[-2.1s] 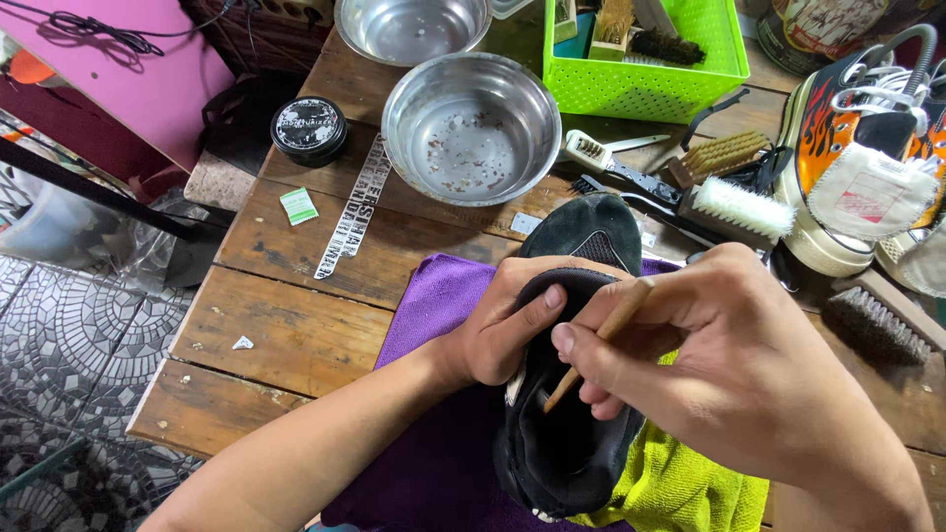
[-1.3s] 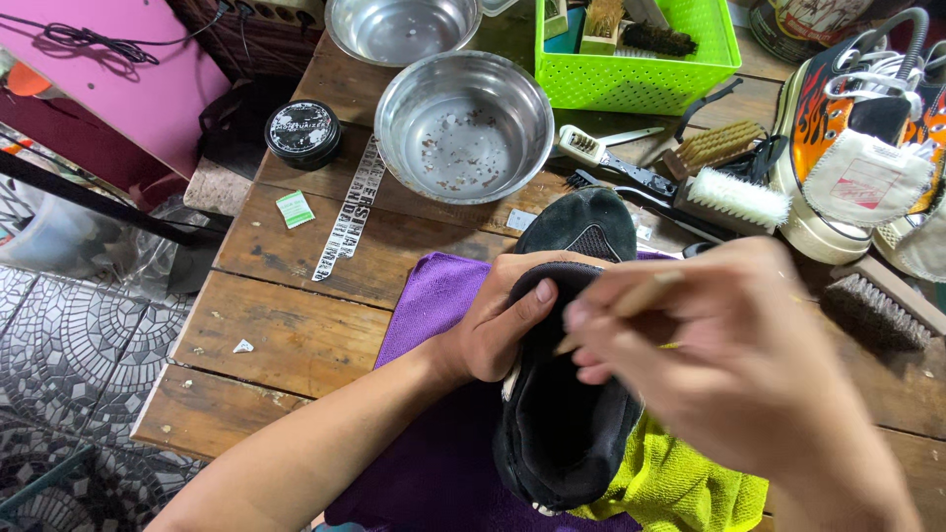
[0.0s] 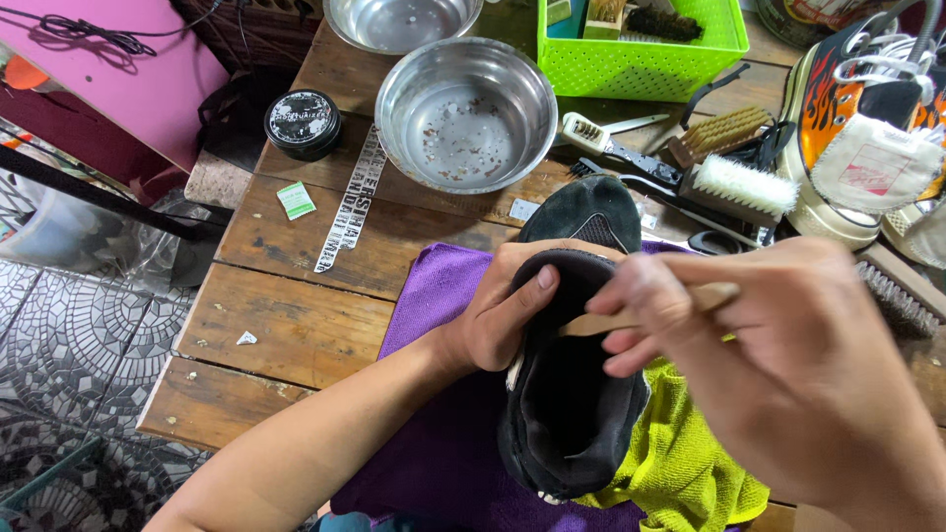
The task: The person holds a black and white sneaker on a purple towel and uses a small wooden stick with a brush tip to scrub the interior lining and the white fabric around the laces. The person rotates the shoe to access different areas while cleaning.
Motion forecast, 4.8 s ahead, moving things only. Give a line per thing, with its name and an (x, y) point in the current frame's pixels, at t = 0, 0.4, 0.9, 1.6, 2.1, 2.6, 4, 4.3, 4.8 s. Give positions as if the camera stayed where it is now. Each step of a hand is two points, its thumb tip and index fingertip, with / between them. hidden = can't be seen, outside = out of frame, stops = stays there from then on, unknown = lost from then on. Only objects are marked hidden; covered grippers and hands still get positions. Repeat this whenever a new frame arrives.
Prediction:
wooden toothbrush: (647, 310) (609, 323) (599, 331) (645, 343) (639, 335) (638, 334) (620, 381) (607, 415) (634, 409)
right hand: (616, 279)/(589, 319) (585, 301)/(595, 365) (570, 310)/(562, 353) (606, 307)/(576, 361) (598, 296)/(586, 357) (602, 289)/(595, 362) (575, 370)/(558, 418) (539, 425)/(609, 456) (651, 405)/(588, 421)

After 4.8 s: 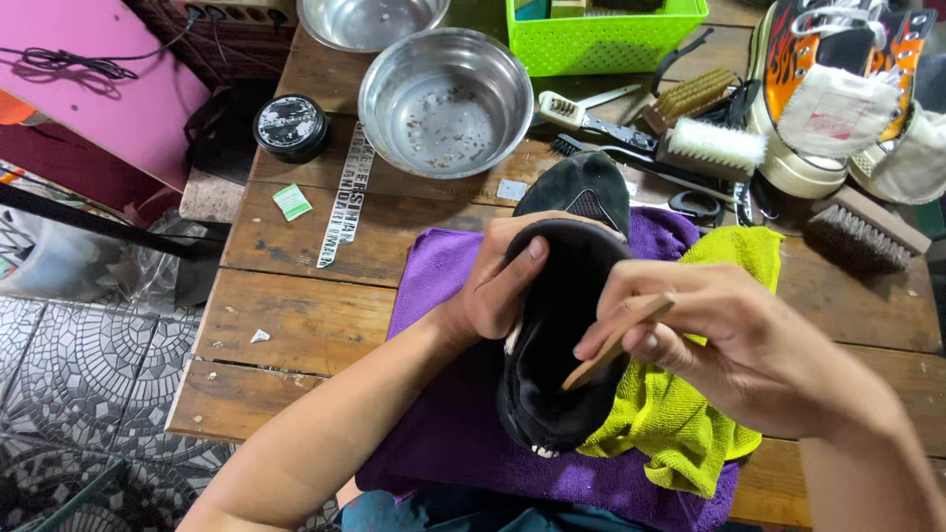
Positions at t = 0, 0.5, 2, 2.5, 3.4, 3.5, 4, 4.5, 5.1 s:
black and white sneaker: (565, 306) (568, 316) (569, 315) (569, 310) (584, 320) (584, 318) (585, 336) (595, 346) (588, 325)
wooden toothbrush: (618, 341) (695, 353) (780, 369) (743, 360) (795, 237) (753, 242) (809, 181) (742, 195) (724, 186)
left hand: (542, 242)/(602, 237) (548, 250)/(604, 243) (551, 248)/(593, 258) (552, 248)/(600, 255) (584, 369)/(620, 293) (575, 366)/(625, 273) (545, 279)/(555, 258) (548, 330)/(553, 286) (599, 305)/(636, 185)
right hand: (630, 332)/(580, 360) (760, 349)/(685, 356) (926, 380)/(871, 381) (850, 375)/(759, 370) (804, 248)/(760, 250) (725, 279)/(714, 262) (785, 212)/(771, 219) (690, 240)/(718, 218) (683, 238)/(706, 220)

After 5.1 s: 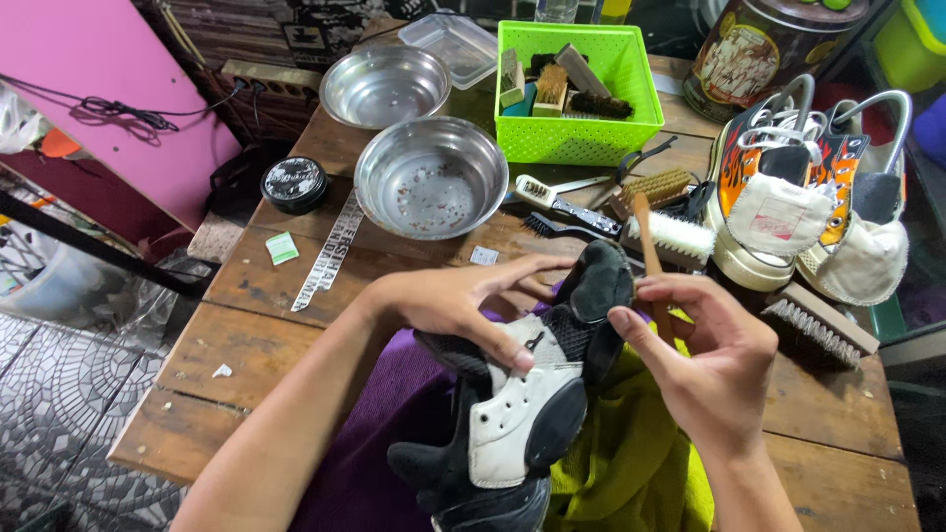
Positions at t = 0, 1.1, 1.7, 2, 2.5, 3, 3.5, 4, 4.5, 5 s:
black and white sneaker: (525, 387) (496, 352) (499, 366) (502, 368) (534, 375) (555, 374) (574, 383) (567, 395) (558, 385) (548, 380)
wooden toothbrush: (653, 269) (697, 332) (665, 356) (655, 359) (691, 343) (637, 374) (709, 350) (712, 352) (715, 349) (646, 357)
left hand: (527, 365)/(579, 261) (507, 353)/(553, 245) (518, 335)/(522, 302) (516, 326)/(517, 310) (505, 350)/(528, 333) (509, 376)/(532, 348) (551, 344)/(559, 347) (557, 309)/(524, 330) (548, 322)/(535, 336) (534, 322)/(514, 332)
right hand: (619, 313)/(640, 298) (808, 322)/(719, 342) (682, 367)/(646, 347) (663, 366)/(645, 354) (699, 339)/(673, 338) (633, 383)/(613, 369) (722, 339)/(687, 350) (713, 349)/(687, 349) (699, 331)/(679, 338) (641, 348)/(626, 361)

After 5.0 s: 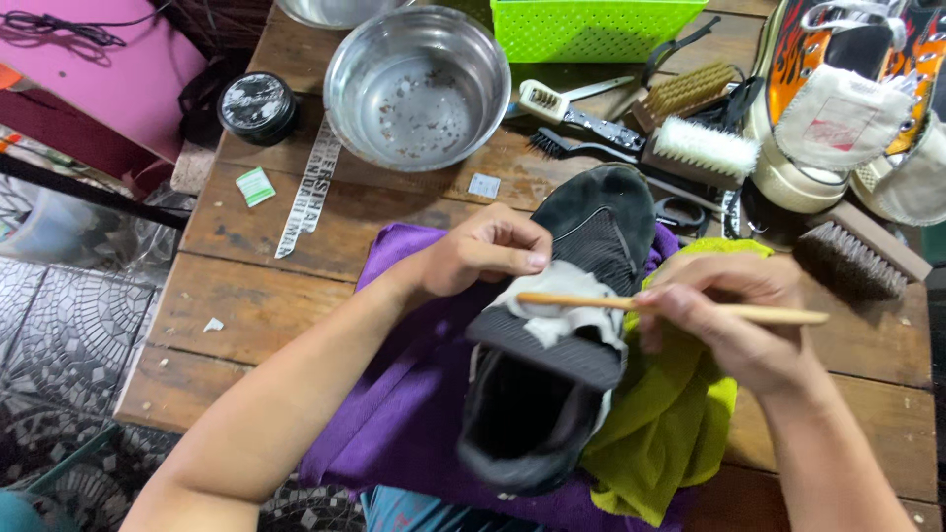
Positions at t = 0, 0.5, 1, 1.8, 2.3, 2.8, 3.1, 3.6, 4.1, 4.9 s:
wooden toothbrush: (673, 306) (721, 296) (712, 288) (702, 285) (645, 306) (648, 297) (662, 300) (636, 308) (678, 298) (697, 292)
left hand: (543, 266)/(520, 276) (545, 261)/(517, 274) (546, 261)/(522, 278) (527, 262)/(527, 281) (526, 266)/(538, 279) (529, 243)/(540, 268) (530, 231)/(539, 271) (534, 231)/(512, 272) (535, 229)/(517, 270) (532, 222)/(522, 263)
right hand: (667, 296)/(648, 309) (707, 289)/(678, 293) (683, 280)/(671, 294) (682, 284)/(660, 286) (645, 313)/(625, 296) (651, 295)/(621, 290) (653, 294)/(633, 298) (631, 306)/(613, 297) (664, 291)/(648, 302) (683, 284)/(657, 283)

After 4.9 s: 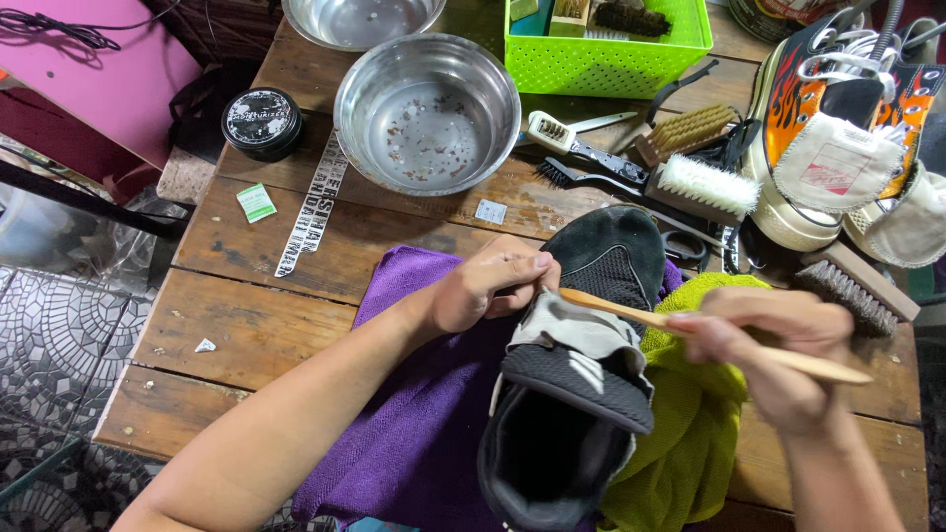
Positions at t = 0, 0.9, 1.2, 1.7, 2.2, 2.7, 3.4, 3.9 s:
wooden toothbrush: (712, 335) (729, 343) (751, 345) (714, 355) (719, 347) (726, 318) (731, 351) (771, 336)
left hand: (547, 257)/(535, 297) (559, 288)/(512, 303) (561, 288)/(516, 302) (560, 287)/(519, 305) (564, 273)/(524, 294) (569, 266)/(537, 295) stops
right hand: (698, 327)/(671, 323) (716, 332)/(681, 328) (746, 333)/(706, 326) (717, 347)/(676, 342) (727, 341)/(689, 328) (743, 325)/(718, 310) (786, 346)/(717, 339) (814, 304)/(741, 318)

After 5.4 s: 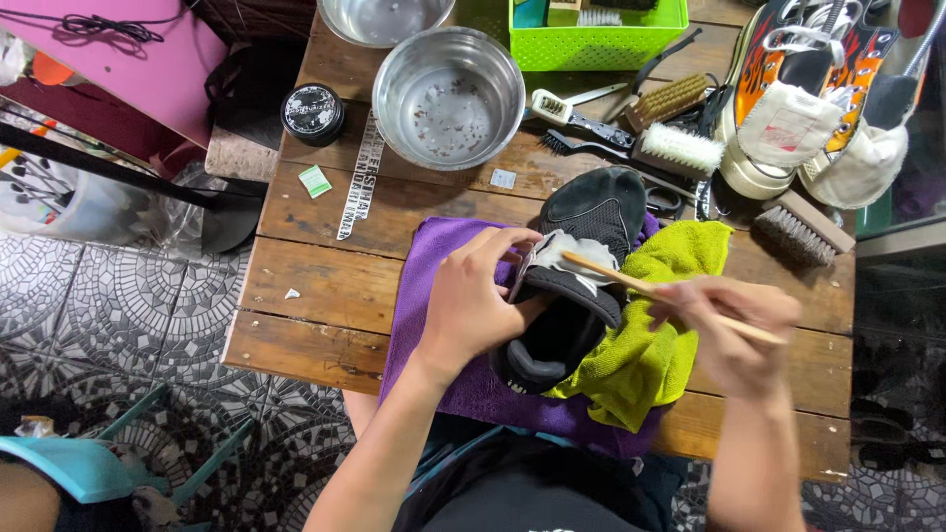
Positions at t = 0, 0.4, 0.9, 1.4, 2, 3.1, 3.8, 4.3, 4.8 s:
black and white sneaker: (571, 278) (577, 280) (548, 304) (562, 325) (583, 328) (565, 326) (561, 320) stops
wooden toothbrush: (673, 297) (741, 294) (686, 243) (683, 230) (642, 169) (630, 243) (644, 222) (614, 249) (638, 208)
left hand: (548, 298)/(545, 241) (540, 301)/(551, 243) (559, 369)/(546, 291) (550, 299)/(540, 226) (609, 331)/(602, 229) (536, 252)/(586, 199) (544, 265)/(585, 214) (538, 257)/(593, 210) (540, 264)/(598, 216)
right hand: (678, 290)/(663, 291) (792, 298)/(747, 281) (718, 258)/(713, 231) (653, 250)/(666, 237) (581, 241)/(625, 207) (622, 252)/(626, 237) (631, 232)/(633, 230) (610, 246)/(613, 243) (635, 217)/(632, 218)

